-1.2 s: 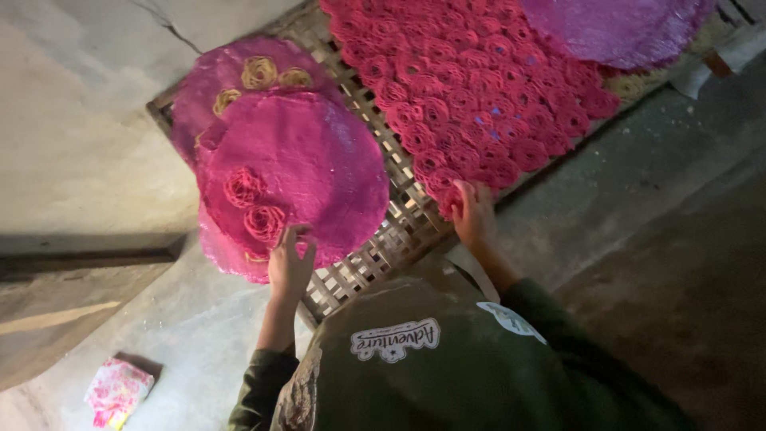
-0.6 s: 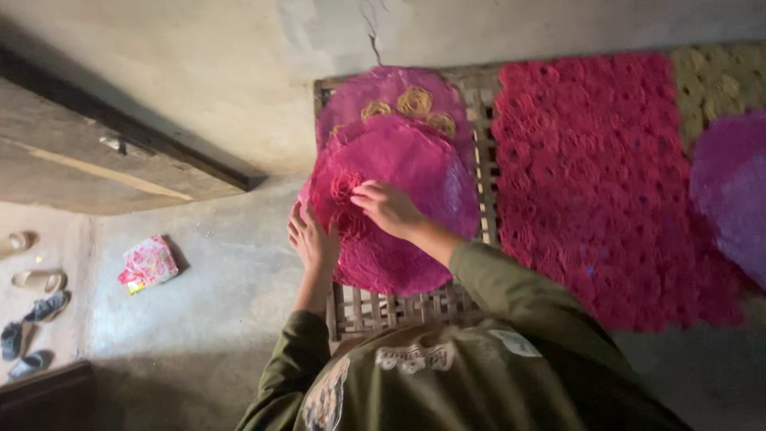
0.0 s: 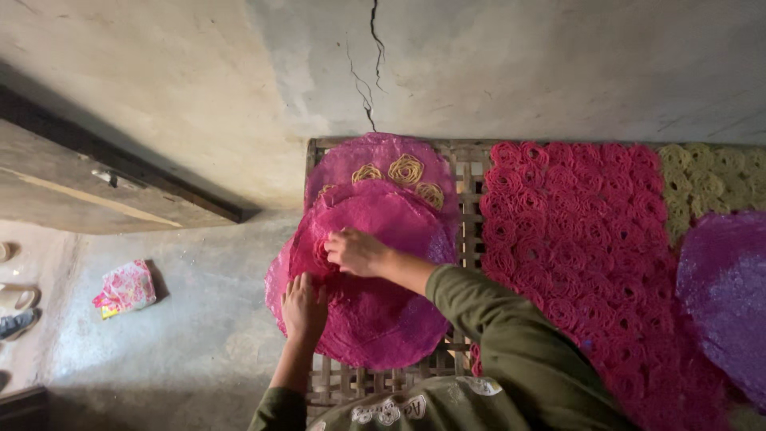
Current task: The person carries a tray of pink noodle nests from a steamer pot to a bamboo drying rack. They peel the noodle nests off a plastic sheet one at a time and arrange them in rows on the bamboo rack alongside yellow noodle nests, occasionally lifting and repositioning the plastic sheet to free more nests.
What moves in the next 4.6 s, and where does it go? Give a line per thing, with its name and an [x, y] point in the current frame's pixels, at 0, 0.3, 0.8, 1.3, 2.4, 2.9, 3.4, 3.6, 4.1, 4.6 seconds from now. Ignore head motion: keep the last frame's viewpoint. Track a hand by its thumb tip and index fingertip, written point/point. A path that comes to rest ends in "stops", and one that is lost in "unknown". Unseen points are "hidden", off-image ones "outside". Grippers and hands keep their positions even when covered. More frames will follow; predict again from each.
pink noodle nest: [327, 249] [334, 228] [477, 155] stops
pink noodle nest: [328, 285] [326, 290] [333, 305] [329, 289] [474, 179] stops
round pink plastic sheet: [371, 275] [371, 275] [371, 275] [371, 275] [369, 279] [402, 268] [722, 269] [741, 303] stops
pink noodle nest: hidden hidden hidden hidden hidden hidden [411, 237] [411, 237] [416, 242] [470, 206]
left hand: [324, 287]/[311, 279] [326, 291]/[321, 284] [343, 297]/[342, 290] [329, 283]/[332, 277] [294, 286]/[287, 278] [284, 289]/[278, 281] [292, 286]/[251, 280] [309, 277]/[289, 262] [338, 251]/[331, 232] [370, 227]/[366, 219]
right hand: [330, 259]/[333, 256] [340, 222]/[338, 227] [468, 143]/[470, 138] [455, 147]/[470, 144] [403, 234]/[411, 222] [484, 247]/[487, 250] [735, 325]/[751, 324] [477, 270]/[476, 261] [410, 260]/[411, 247] [473, 197]/[471, 191]

